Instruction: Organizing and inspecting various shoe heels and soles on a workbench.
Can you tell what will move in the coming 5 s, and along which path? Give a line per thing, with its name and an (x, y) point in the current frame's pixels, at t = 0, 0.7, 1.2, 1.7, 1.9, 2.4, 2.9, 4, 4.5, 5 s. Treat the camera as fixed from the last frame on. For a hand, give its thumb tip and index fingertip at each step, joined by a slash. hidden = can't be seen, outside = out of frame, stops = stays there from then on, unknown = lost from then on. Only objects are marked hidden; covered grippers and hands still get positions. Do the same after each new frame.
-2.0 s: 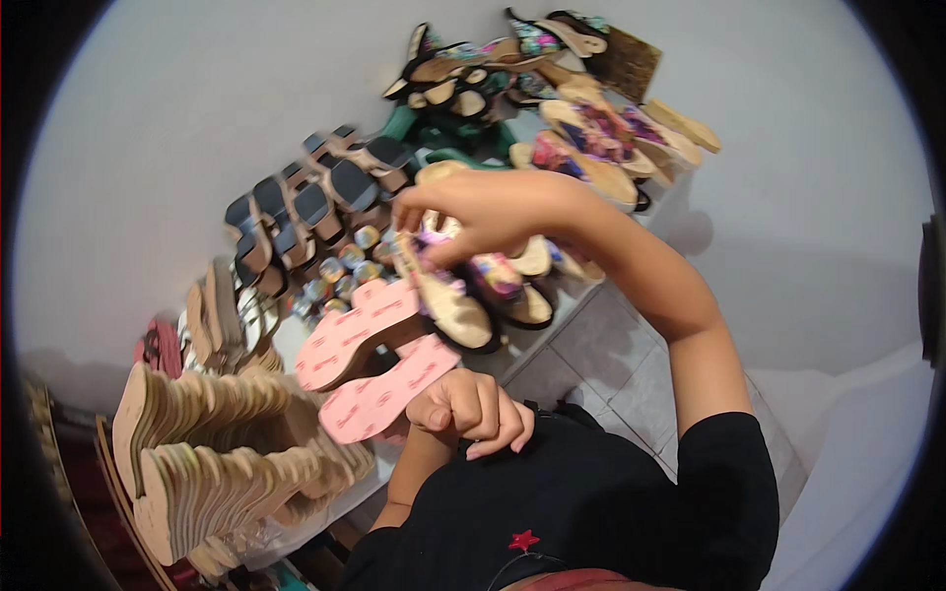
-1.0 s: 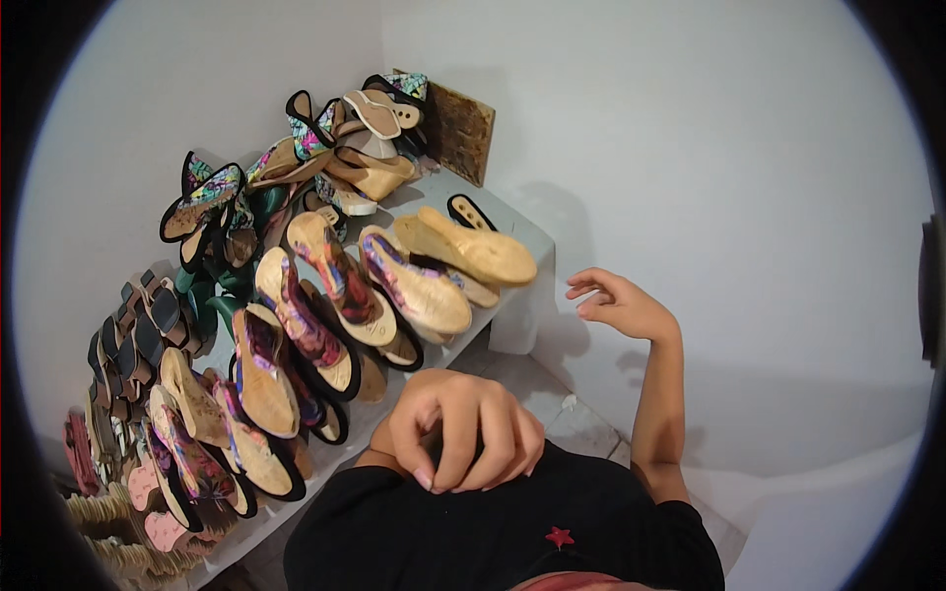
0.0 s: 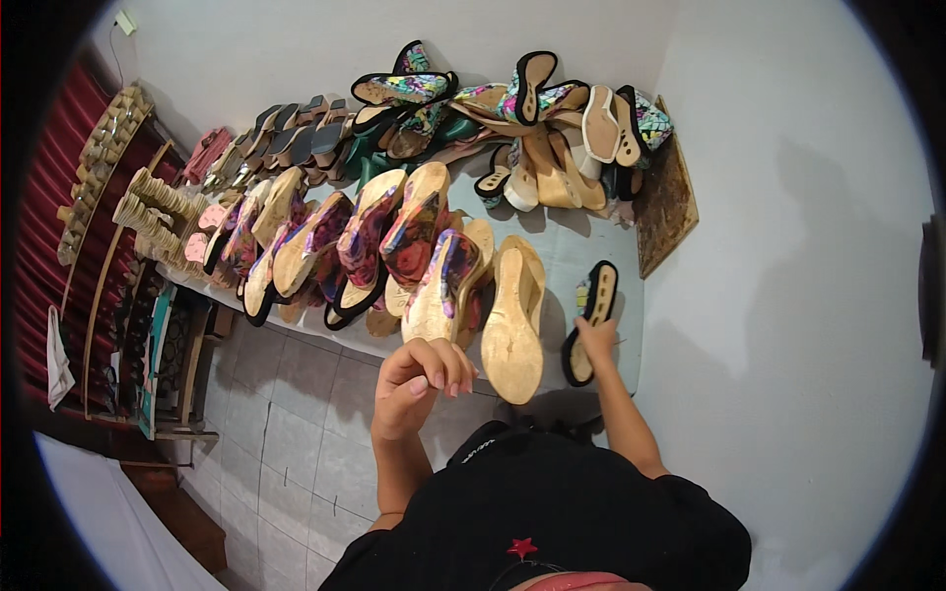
black-trimmed patterned wedge sole: (590, 321) (558, 212) (458, 160) (469, 167) stops
plain wooden wedge sole marked 40: (550, 171) (550, 171) (550, 171) (540, 169) (545, 168) (563, 155) (575, 177) (620, 240) (650, 285) (612, 319)
left hand: (421, 383)/(436, 385) (373, 333)/(388, 337) (420, 278)/(432, 285) (457, 249)/(465, 262) (452, 245)/(462, 256) (451, 223)/(460, 233) (442, 241)/(456, 248) (524, 315)/(535, 323) (612, 399)/(614, 377) (622, 359)/(606, 349)
right hand: (577, 320)/(597, 322) (544, 234)/(573, 195) (470, 166)/(483, 138) (544, 198)/(568, 184) (551, 187)/(574, 179) (572, 143)/(582, 155) (603, 177)/(599, 181) (655, 267)/(642, 269) (671, 329)/(660, 324) (635, 370)/(649, 357)

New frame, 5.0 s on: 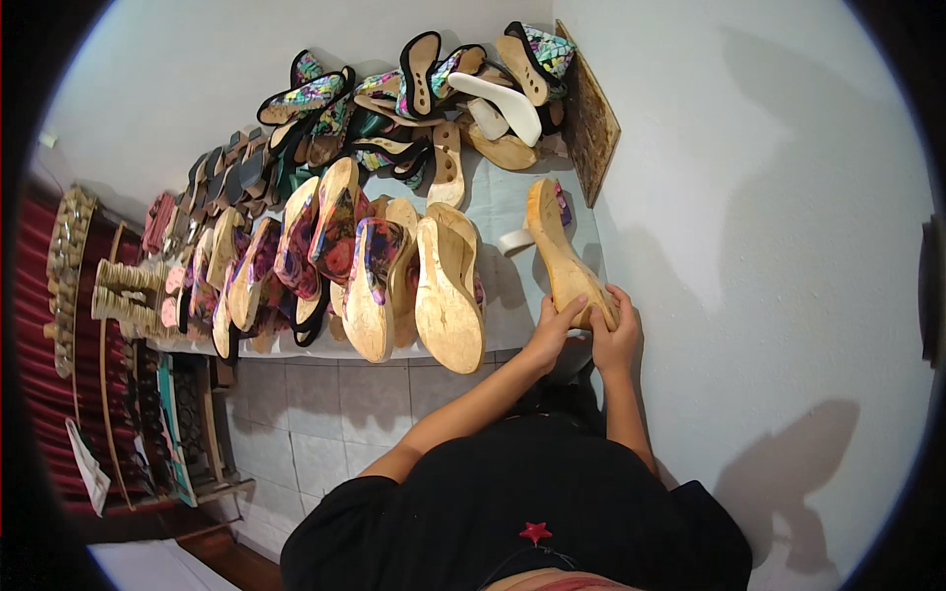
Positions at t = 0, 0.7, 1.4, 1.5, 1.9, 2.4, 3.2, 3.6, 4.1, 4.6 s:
plain wooden wedge sole marked 40: (563, 259) (553, 289) (484, 317) (412, 292) (338, 240) (400, 258) (526, 231) (517, 231) (517, 225) (481, 243)
pink and purple floral wedge sole: (560, 205) (583, 231) (589, 94) (566, 105) (414, 242) (473, 196) (526, 290) (524, 286) (521, 283) (510, 303)
left hand: (583, 298)/(569, 291) (558, 317)/(554, 313) (466, 347)/(498, 304) (451, 343)/(461, 281) (434, 263)/(428, 229) (457, 289)/(452, 263) (441, 275)/(449, 264) (452, 273)/(457, 261) stops
right hand: (602, 306)/(614, 289) (569, 245)/(583, 251) (576, 128)/(562, 134) (574, 113)/(553, 123) (465, 253)/(489, 202) (510, 193)/(512, 176) (522, 254)/(547, 251) (525, 237)/(551, 237) (522, 239)/(554, 237) (505, 253)/(507, 245)

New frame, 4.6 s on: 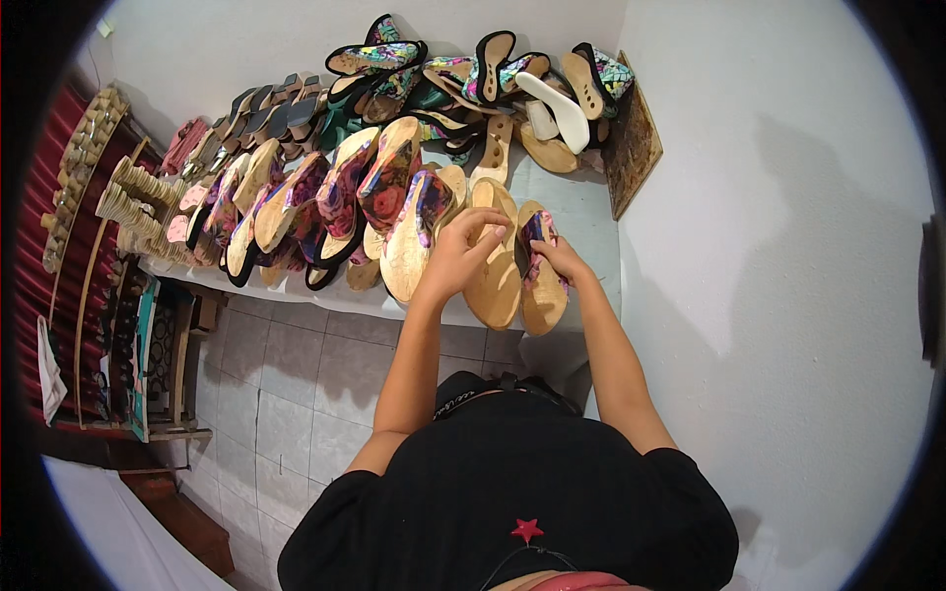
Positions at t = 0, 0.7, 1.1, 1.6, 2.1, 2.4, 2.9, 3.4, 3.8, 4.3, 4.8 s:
white-sided wooden wedge sole: (542, 120) (542, 120) (542, 120) (542, 120) (542, 120) (542, 120) (540, 115) (538, 110) (547, 87) (548, 29) (421, 102)
left hand: (500, 229)/(505, 222) (491, 232)/(494, 224) (477, 228)/(485, 223) (475, 240)/(484, 235) (465, 217)/(478, 212) (476, 208)/(488, 203) (460, 213)/(468, 212) (447, 219)/(455, 216) (444, 212)/(453, 210) (441, 188)/(436, 170) (418, 164)/(360, 137)
right hand: (535, 241)/(536, 237) (533, 237)/(545, 240) (530, 228)/(529, 232) (532, 228)/(540, 231) (541, 231)/(550, 244) (541, 231)/(557, 239) (531, 135)/(552, 120) (537, 129)/(558, 110) (545, 101)/(565, 84) (579, 23)/(605, 10) (495, 87)/(495, 102)

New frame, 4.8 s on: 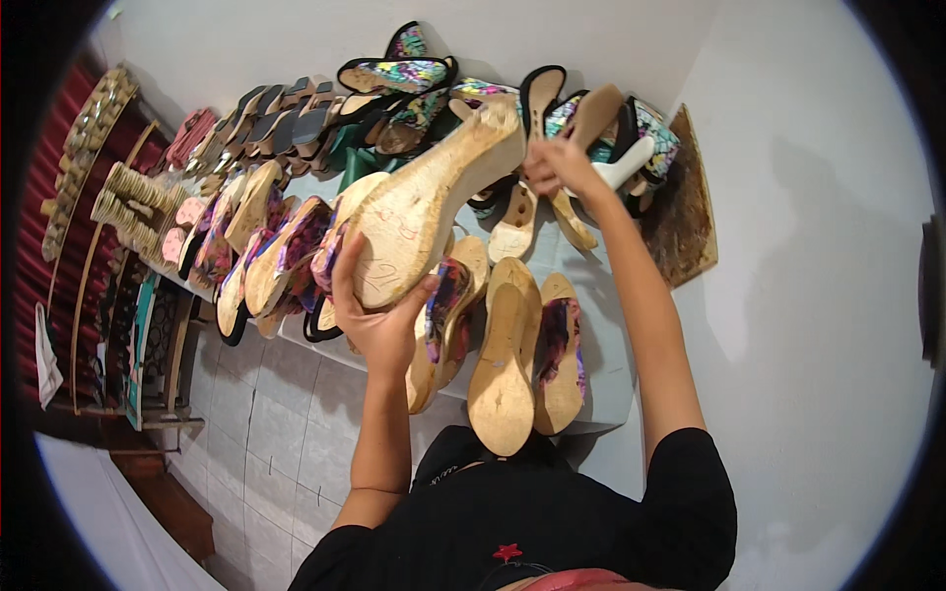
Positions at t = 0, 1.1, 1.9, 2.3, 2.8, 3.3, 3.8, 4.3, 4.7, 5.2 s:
white-sided wooden wedge sole: (435, 201) (381, 252) (421, 234) (399, 244) (347, 243) (391, 205) (418, 227) (441, 229) (467, 235) (469, 327)
plain wooden wedge sole: (572, 220) (572, 220) (572, 220) (566, 219) (576, 216) (650, 178) (633, 184) (602, 283) (528, 240) (538, 225)
white-trimmed turquoise patterned wedge sole: (514, 222) (532, 220) (627, 255) (625, 287) stops
left hand: (427, 279)/(354, 233) (392, 317)/(327, 283) (417, 300)/(362, 264) (400, 310)/(347, 283) (353, 301)/(306, 283) (335, 275)/(392, 251) (356, 272)/(430, 285) (381, 266)/(443, 284) (408, 273)/(469, 299) (443, 281)/(507, 320)
right hand: (532, 148)/(529, 161) (551, 200)/(553, 195) (629, 265)/(630, 253) (566, 229)/(579, 220) (624, 206)/(619, 209) (694, 257)/(674, 240) (799, 232)/(766, 153) (784, 248)/(754, 160) (613, 159)/(592, 75) (572, 116)/(577, 37)

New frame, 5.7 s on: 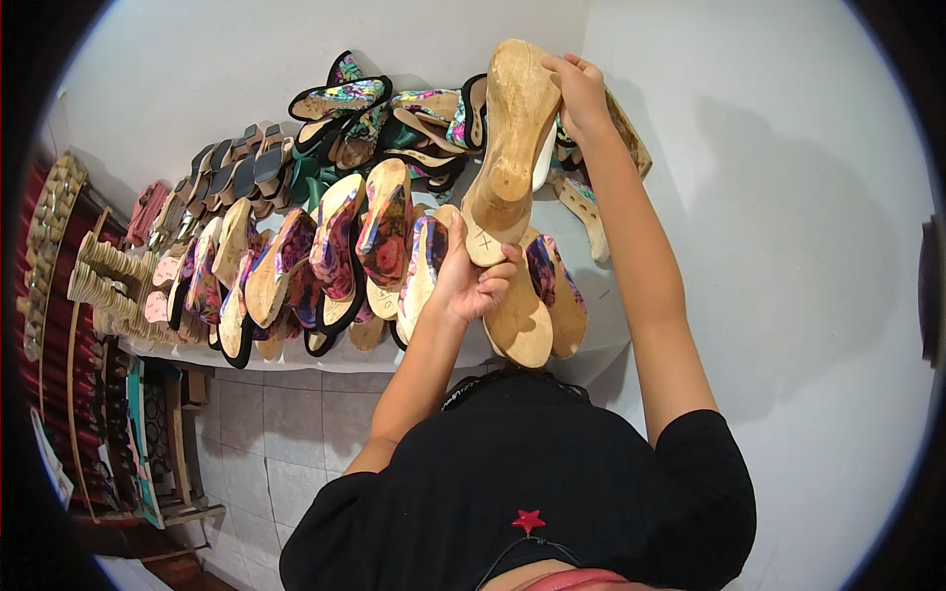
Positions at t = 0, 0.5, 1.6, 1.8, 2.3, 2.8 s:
white-sided wooden wedge sole: (492, 226) (548, 241) (562, 315) (564, 319) (560, 311) (555, 314)
plain wooden wedge sole: (516, 126) (595, 161) (556, 241) (557, 243) (555, 238) (547, 238)
left hand: (453, 215)/(513, 232) (521, 227)/(554, 262) (563, 347)/(555, 330) (567, 342)/(550, 314) (561, 335)/(543, 307) (555, 333)/(537, 309)
right hand: (543, 62)/(568, 61) (630, 133)/(596, 130) (565, 217)/(544, 230) (568, 221)/(546, 231) (565, 215)/(543, 227) (558, 215)/(536, 225)

